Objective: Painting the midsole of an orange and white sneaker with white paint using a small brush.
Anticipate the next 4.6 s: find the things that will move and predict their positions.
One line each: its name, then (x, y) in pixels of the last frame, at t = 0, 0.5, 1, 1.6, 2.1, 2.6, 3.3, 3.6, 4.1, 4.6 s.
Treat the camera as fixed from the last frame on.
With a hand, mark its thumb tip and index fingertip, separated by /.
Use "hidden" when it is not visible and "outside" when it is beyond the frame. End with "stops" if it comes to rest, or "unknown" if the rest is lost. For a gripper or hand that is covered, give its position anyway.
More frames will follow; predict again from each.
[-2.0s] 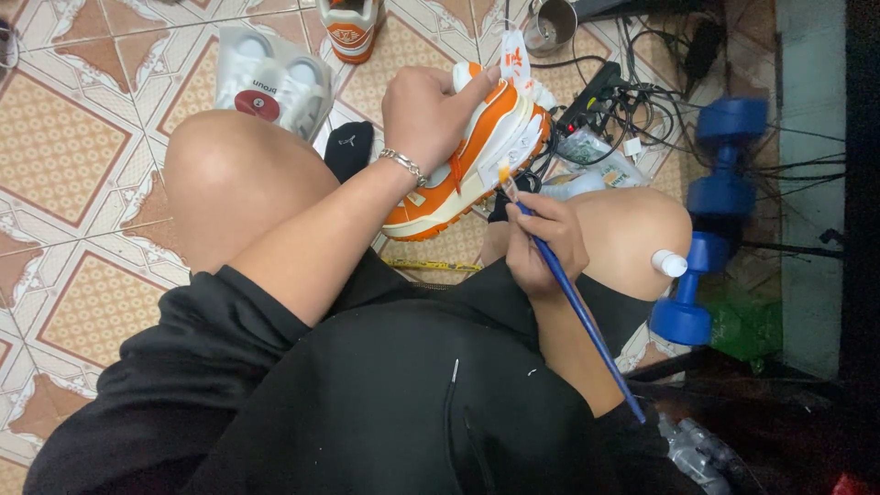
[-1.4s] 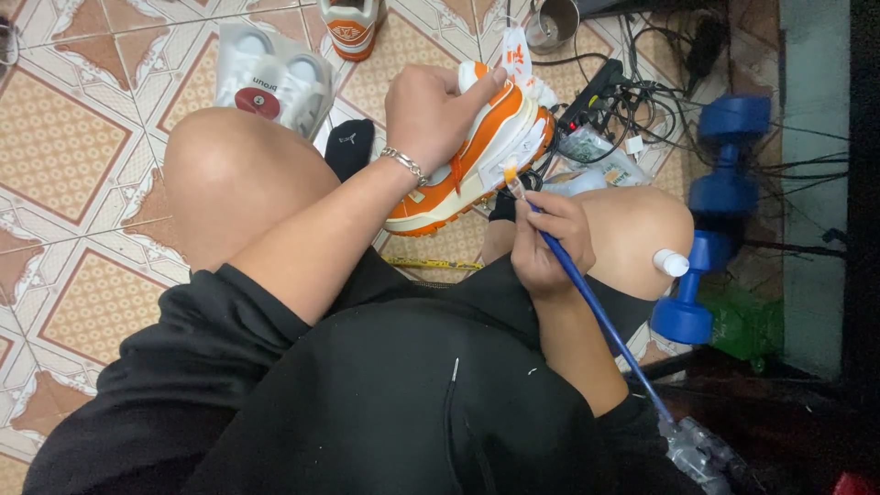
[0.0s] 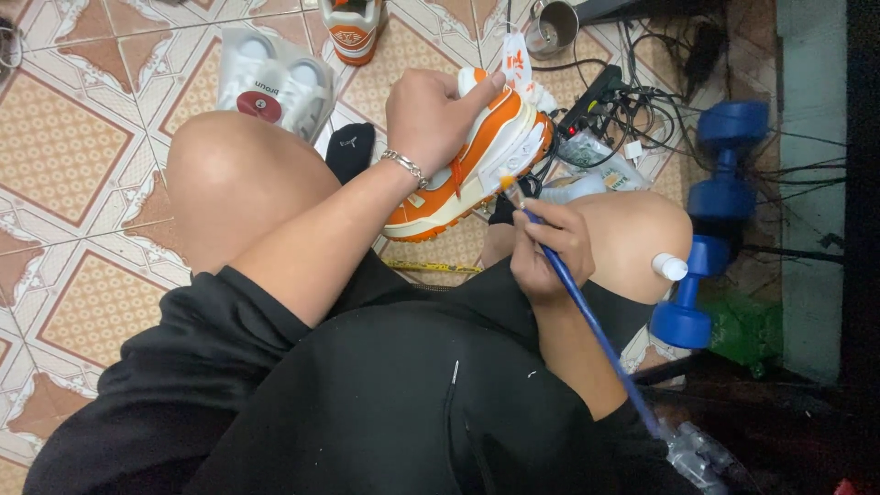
blue-handled paintbrush: (582, 304) (581, 305) (589, 306) (583, 298) (590, 298) (589, 301) (604, 306) (601, 307) (602, 303) (594, 305)
right hand: (518, 213)/(538, 230) (513, 213)/(529, 229) (515, 215)/(533, 230) (514, 213)/(532, 229) (519, 214)/(539, 228) (524, 214)/(542, 231) (538, 218)/(555, 236) (536, 215)/(554, 233) (534, 210)/(549, 231) (521, 220)/(538, 238)

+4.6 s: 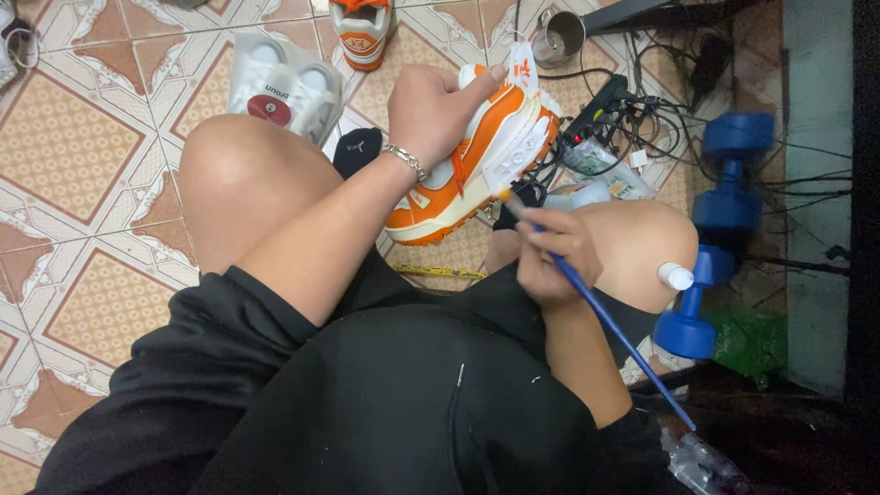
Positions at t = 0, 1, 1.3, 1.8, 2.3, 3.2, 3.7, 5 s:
blue-handled paintbrush: (597, 307) (610, 309) (609, 310) (621, 305) (618, 302) (621, 306) (626, 301) (611, 302)
left hand: (494, 71)/(453, 127) (495, 73)/(454, 126) (495, 75)/(457, 126) (497, 79)/(460, 130) (500, 82)/(463, 132) (500, 87)/(456, 136) (500, 93)/(457, 139) (512, 105)/(454, 141)
right hand: (524, 221)/(541, 240) (547, 217)/(562, 239) (538, 220)/(556, 240) (559, 209)/(573, 228) (555, 207)/(570, 226) (559, 211)/(570, 233) (560, 208)/(574, 224) (554, 205)/(566, 223)

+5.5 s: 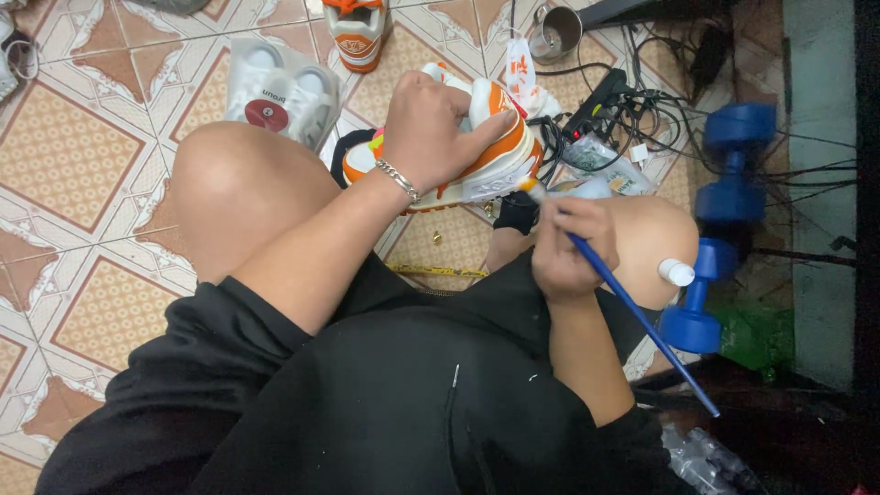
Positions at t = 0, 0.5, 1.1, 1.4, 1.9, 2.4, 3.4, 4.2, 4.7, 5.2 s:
blue-handled paintbrush: (622, 296) (619, 295) (639, 287) (642, 281) (648, 291) (647, 281) (650, 295) (659, 281) (641, 302) (639, 290)
left hand: (506, 115)/(453, 135) (506, 121)/(454, 134) (506, 133)/(454, 141) (505, 138)/(456, 141) (506, 138)/(454, 142) (505, 140)/(455, 143) (501, 125)/(438, 143) (501, 132)/(444, 147) (500, 131)/(437, 147) (499, 134)/(446, 142)
right hand: (547, 205)/(562, 221) (534, 214)/(550, 229) (540, 214)/(560, 227) (538, 215)/(558, 227) (555, 210)/(571, 222) (553, 207)/(569, 217) (558, 217)/(579, 233) (567, 208)/(588, 222) (538, 227)/(562, 242) (554, 206)/(570, 219)

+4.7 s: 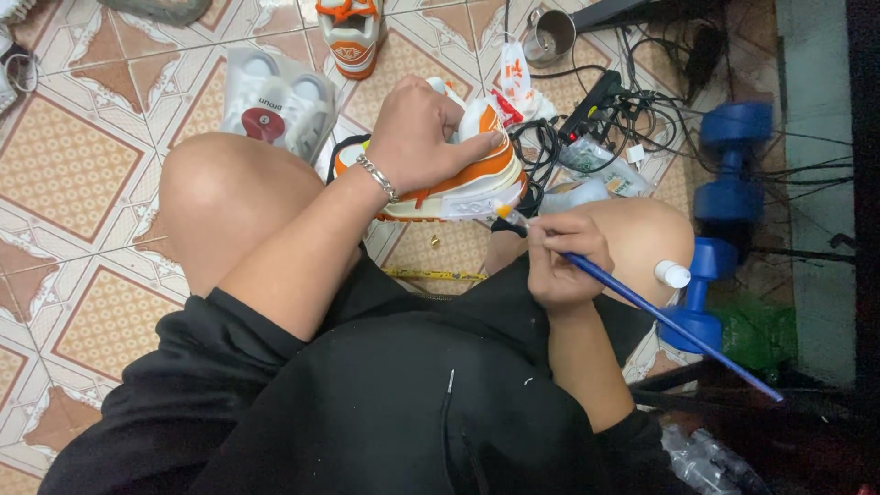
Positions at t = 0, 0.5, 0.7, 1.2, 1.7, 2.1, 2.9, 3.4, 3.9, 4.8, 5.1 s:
blue-handled paintbrush: (637, 301) (635, 289) (638, 289) (624, 298) (582, 309) (580, 310) (607, 294) (591, 300) (579, 298) (615, 291) (591, 304)
left hand: (493, 134)/(431, 150) (492, 137)/(440, 146) (493, 133)/(437, 146) (488, 127)/(435, 146) (484, 115)/(435, 143) (491, 119)/(442, 147) (497, 127)/(447, 138) (499, 134)/(453, 142) (498, 139)/(455, 144) (498, 137)/(448, 149) (494, 133)/(444, 151)
right hand: (533, 228)/(557, 243) (548, 206)/(565, 219) (544, 211)/(562, 222) (522, 231)/(547, 243) (510, 224)/(524, 238) (526, 214)/(541, 234) (542, 204)/(554, 222) (515, 210)/(535, 229) (523, 200)/(533, 220) (550, 197)/(563, 211) (514, 213)/(530, 233)

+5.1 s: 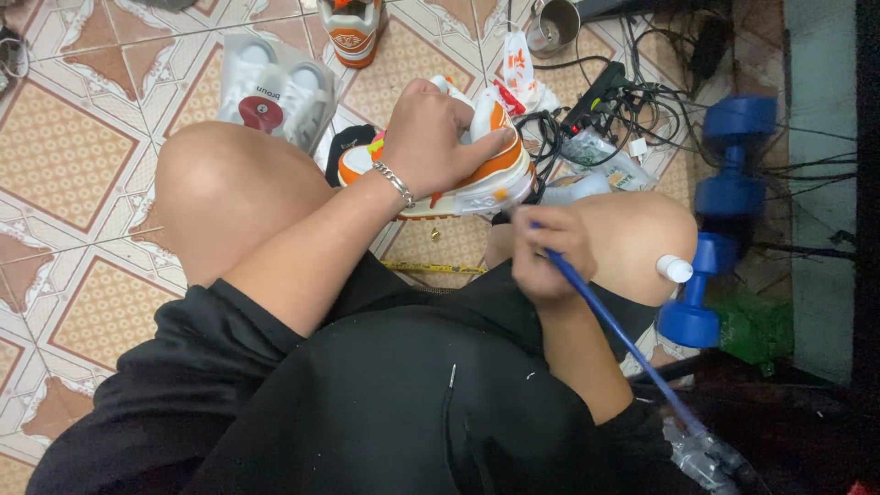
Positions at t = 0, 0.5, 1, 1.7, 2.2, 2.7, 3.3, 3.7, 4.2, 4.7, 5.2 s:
blue-handled paintbrush: (597, 308) (630, 307) (630, 305) (658, 296) (610, 313) (602, 314) (620, 288) (617, 302) (605, 310) (585, 303) (581, 302)
left hand: (503, 132)/(451, 149) (505, 124)/(449, 150) (503, 121)/(452, 148) (503, 120)/(450, 146) (504, 123)/(448, 146) (494, 108)/(446, 143) (497, 105)/(445, 140) (495, 102)/(441, 138) (488, 96)/(442, 139) (485, 93)/(441, 136) (483, 89)/(440, 137)
right hand: (521, 214)/(538, 235) (559, 209)/(576, 229) (554, 210)/(569, 226) (575, 209)/(593, 221) (526, 223)/(540, 238) (513, 228)/(530, 242) (538, 205)/(561, 218) (541, 211)/(559, 226) (535, 216)/(554, 236) (515, 215)/(532, 231) (516, 216)/(533, 233)

